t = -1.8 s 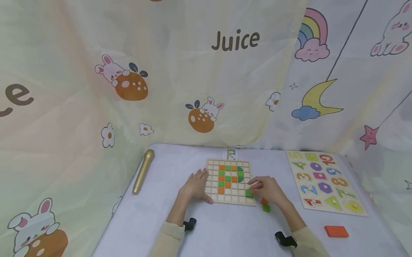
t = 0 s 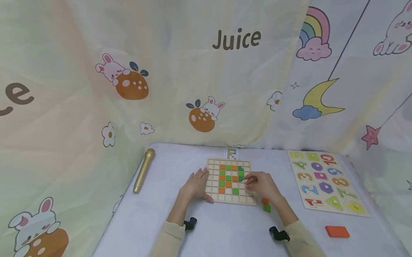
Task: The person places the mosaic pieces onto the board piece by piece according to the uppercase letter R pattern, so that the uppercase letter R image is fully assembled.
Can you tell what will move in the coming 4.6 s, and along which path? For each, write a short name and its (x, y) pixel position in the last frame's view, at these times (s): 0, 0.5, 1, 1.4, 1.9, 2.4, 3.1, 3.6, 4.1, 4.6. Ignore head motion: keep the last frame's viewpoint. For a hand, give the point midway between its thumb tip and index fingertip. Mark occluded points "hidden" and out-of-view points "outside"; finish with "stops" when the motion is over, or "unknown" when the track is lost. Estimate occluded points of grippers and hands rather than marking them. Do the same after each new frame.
green square mosaic tile: (267, 208) (267, 208) (267, 208) (264, 209) (263, 208) (253, 202) (229, 191) (221, 195) stops
right hand: (248, 184) (263, 192) (267, 204) (265, 204) (263, 204) (254, 194) (230, 185) (222, 189) (223, 187) (224, 194)

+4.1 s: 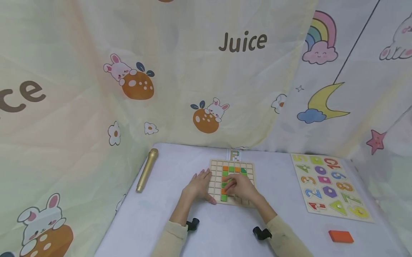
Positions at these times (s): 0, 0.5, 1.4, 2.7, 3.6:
orange square mosaic tile: (266, 204) (266, 204) (266, 204) (264, 206) (249, 197)
right hand: (226, 188) (227, 195) (251, 183) (264, 200) (249, 189)

